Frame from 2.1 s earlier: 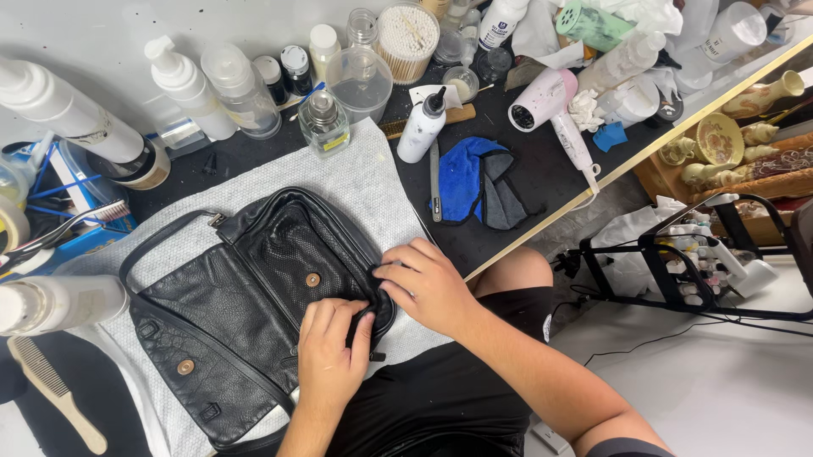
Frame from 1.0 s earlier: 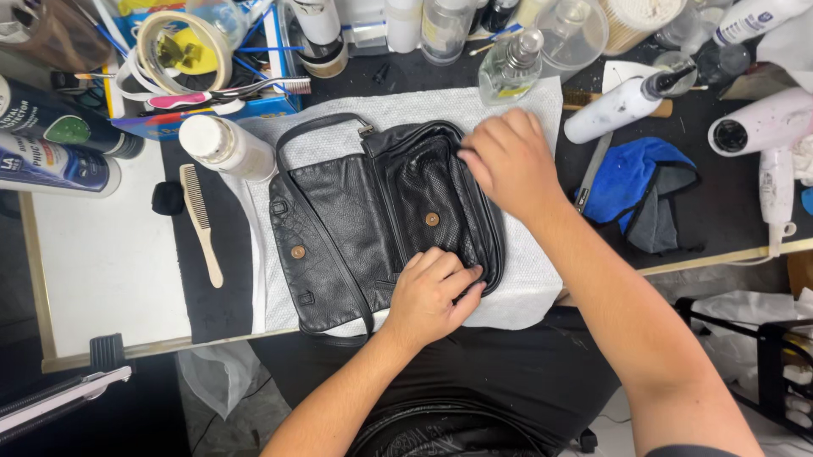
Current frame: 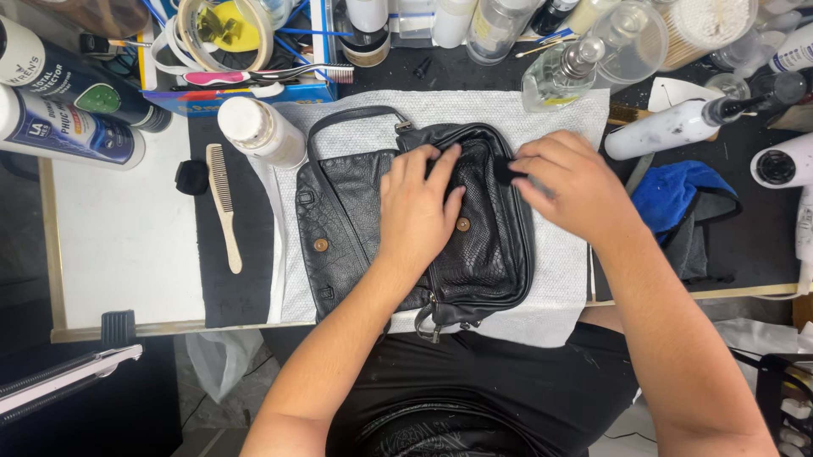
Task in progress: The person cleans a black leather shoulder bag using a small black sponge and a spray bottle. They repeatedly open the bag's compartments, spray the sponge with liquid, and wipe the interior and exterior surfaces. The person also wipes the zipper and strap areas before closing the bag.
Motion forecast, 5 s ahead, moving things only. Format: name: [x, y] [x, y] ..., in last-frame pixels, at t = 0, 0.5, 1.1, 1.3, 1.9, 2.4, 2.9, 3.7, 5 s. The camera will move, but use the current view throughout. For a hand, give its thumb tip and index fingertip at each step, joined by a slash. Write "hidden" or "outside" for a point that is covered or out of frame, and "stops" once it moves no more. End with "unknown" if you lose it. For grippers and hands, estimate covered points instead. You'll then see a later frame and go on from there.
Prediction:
small black sponge: [506, 171] [481, 136] [485, 136] [448, 144] [479, 137] [505, 131] [482, 139] [482, 119] [528, 235]
left hand: [459, 193]/[452, 150] [451, 186]/[462, 170] [449, 185]/[462, 169] [449, 186]/[461, 168] [449, 185]/[461, 169] [453, 184]/[464, 168] [450, 176]/[457, 164] [479, 161]/[468, 154] [465, 157]/[459, 155]
right hand: [517, 188]/[516, 167] [494, 151]/[490, 131] [501, 146]/[500, 133] [463, 153]/[469, 144] [469, 153]/[473, 137] [511, 142]/[520, 126] [488, 149]/[495, 136] [494, 134]/[492, 118] [535, 252]/[526, 243]

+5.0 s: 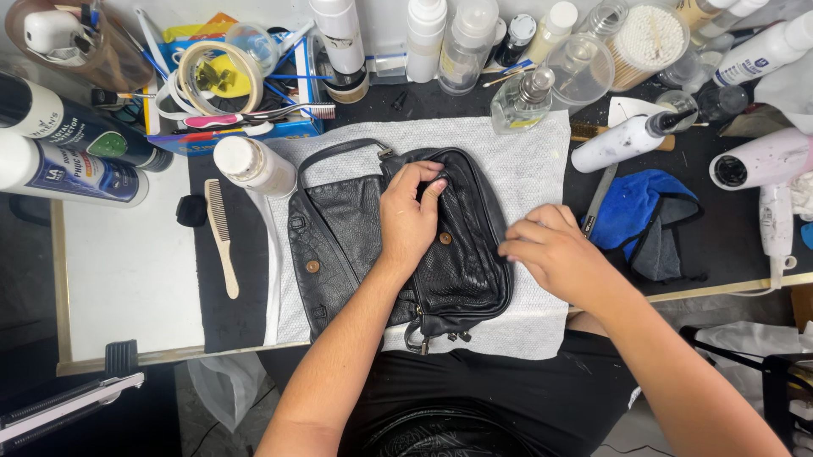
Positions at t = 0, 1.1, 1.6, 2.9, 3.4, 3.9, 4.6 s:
small black sponge: [504, 246] [496, 223] [511, 263] [510, 282] [464, 302] [534, 280] [482, 296]
left hand: [441, 180]/[436, 179] [465, 243]/[453, 254] [470, 250]/[453, 260] [488, 296]/[493, 281] [494, 259]/[491, 248] [493, 298]/[486, 263] [472, 276]/[475, 269]
right hand: [512, 262]/[503, 254] [504, 236]/[505, 218] [524, 274]/[523, 259] [516, 292]/[519, 276] [462, 313]/[467, 300] [531, 287]/[537, 277] [482, 303]/[486, 292]

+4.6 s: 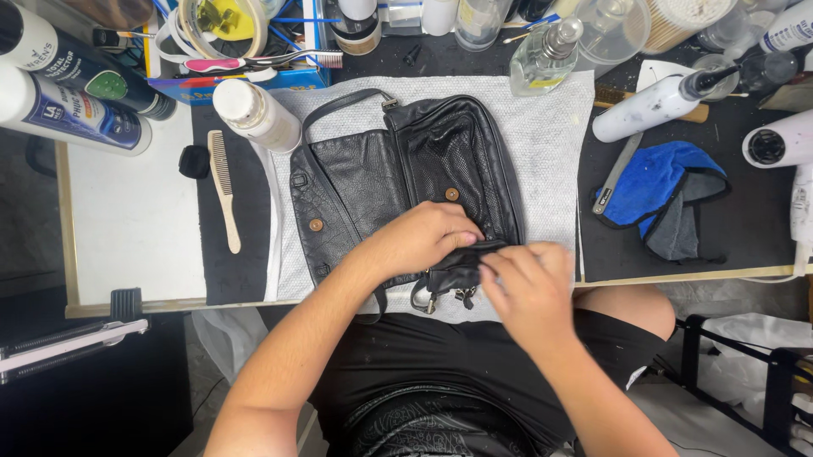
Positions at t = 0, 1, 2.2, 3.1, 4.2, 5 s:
small black sponge: [484, 264] [487, 198] [464, 286] [493, 260] [527, 224] [561, 207]
left hand: [475, 242]/[479, 236] [473, 140]/[470, 110] [512, 140]/[488, 119] [455, 136]/[467, 129] [419, 219]/[405, 175] [462, 205]/[402, 159]
right hand: [483, 270]/[488, 260] [493, 211]/[495, 195] [475, 289]/[477, 279] [505, 266]/[507, 258] [538, 232]/[539, 218] [575, 215]/[571, 209]

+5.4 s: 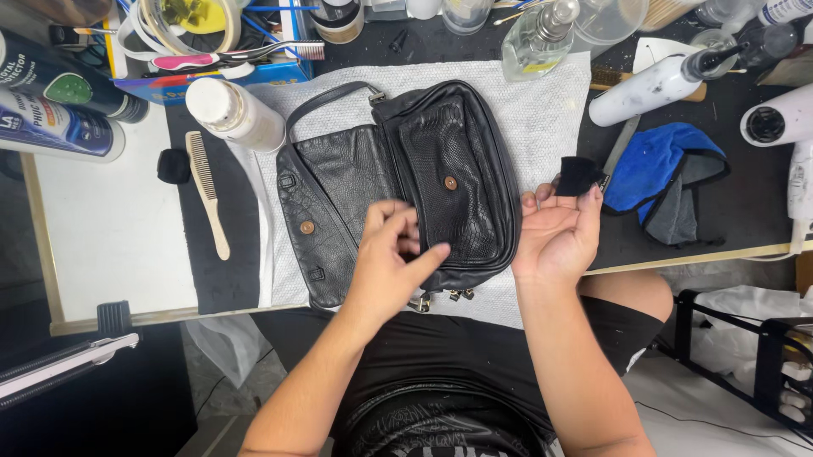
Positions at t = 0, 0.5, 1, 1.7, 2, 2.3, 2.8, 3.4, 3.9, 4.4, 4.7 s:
small black sponge: [578, 175] [611, 176] [526, 175] [564, 217] [537, 213] [483, 162] [556, 166] [554, 178] [552, 178] stops
left hand: [446, 250]/[428, 212] [439, 237]/[430, 231] [391, 192]/[400, 190] [436, 227]/[436, 203] [448, 216]/[450, 197] [460, 258]/[460, 210] [467, 270]/[454, 256] [465, 218]/[442, 161] [530, 216]/[474, 137] [451, 151]/[431, 95] [430, 140]/[447, 118]
right hand: [595, 191]/[580, 186] [633, 195]/[622, 187] [544, 190]/[561, 169] [574, 231]/[603, 217] [545, 227]/[572, 211] [502, 173]/[527, 143] [569, 176]/[584, 159] [561, 191]/[576, 175] [561, 191]/[575, 176] [559, 194]/[576, 175] [555, 199]/[575, 180]

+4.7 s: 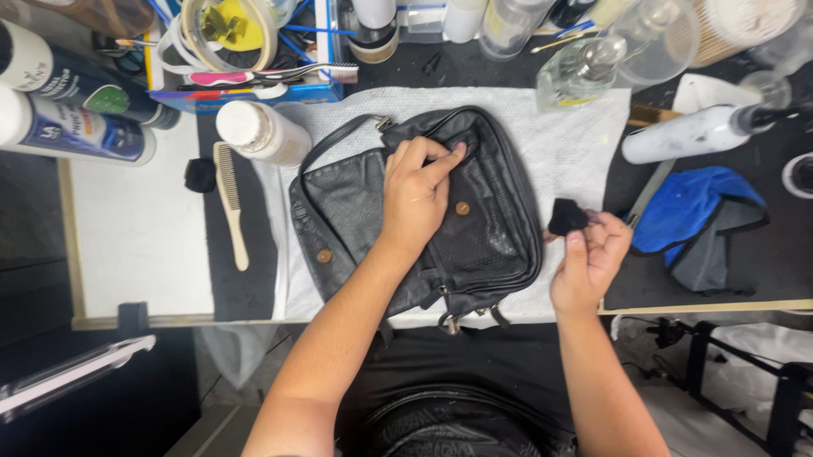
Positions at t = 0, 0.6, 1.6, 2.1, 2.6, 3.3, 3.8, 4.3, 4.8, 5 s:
small black sponge: [567, 217] [569, 219] [492, 134] [486, 131] [511, 172] [508, 144] [475, 137] [474, 142] [499, 175] [503, 163]
left hand: [446, 172]/[464, 153] [443, 172]/[441, 169] [444, 161]/[451, 142] [443, 160]/[449, 139] [444, 159]/[451, 138] [471, 162]/[461, 136] [460, 155]/[452, 147] stops
right hand: [572, 235]/[593, 217] [577, 235]/[594, 220] [499, 162]/[491, 146] [491, 150]/[485, 136] [527, 170]/[532, 156] [511, 160]/[516, 133] [488, 143]/[480, 136] [482, 150]/[481, 137] [506, 189]/[500, 175] [506, 171]/[506, 158]

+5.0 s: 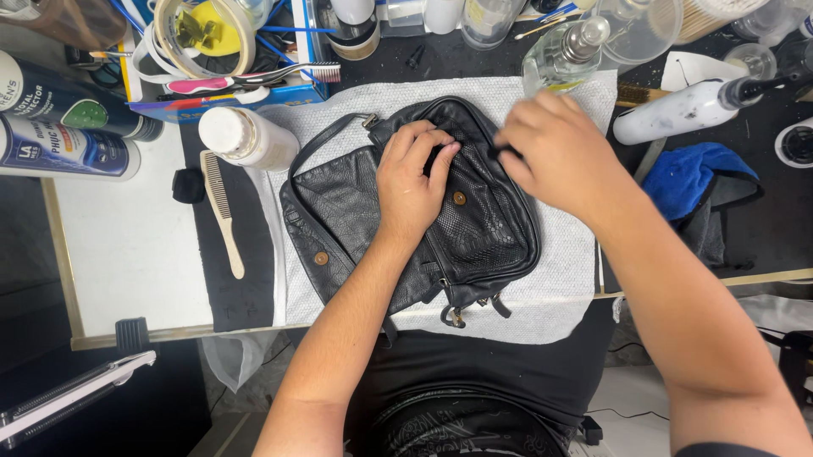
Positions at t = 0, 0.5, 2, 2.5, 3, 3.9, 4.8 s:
small black sponge: [500, 151] [558, 168] [519, 245] [541, 235] [542, 234] [601, 213] [520, 214]
left hand: [455, 147]/[447, 142] [442, 145]/[434, 133] [460, 267]/[424, 201] [413, 185]/[401, 153] [431, 183]/[400, 150] [464, 295]/[454, 278] [520, 234]/[515, 179]
right hand: [504, 159]/[504, 146] [563, 174]/[561, 149] [524, 255]/[526, 238] [544, 248]/[549, 227] [547, 249]/[552, 224] [629, 222]/[617, 204] [645, 142]/[745, 108]

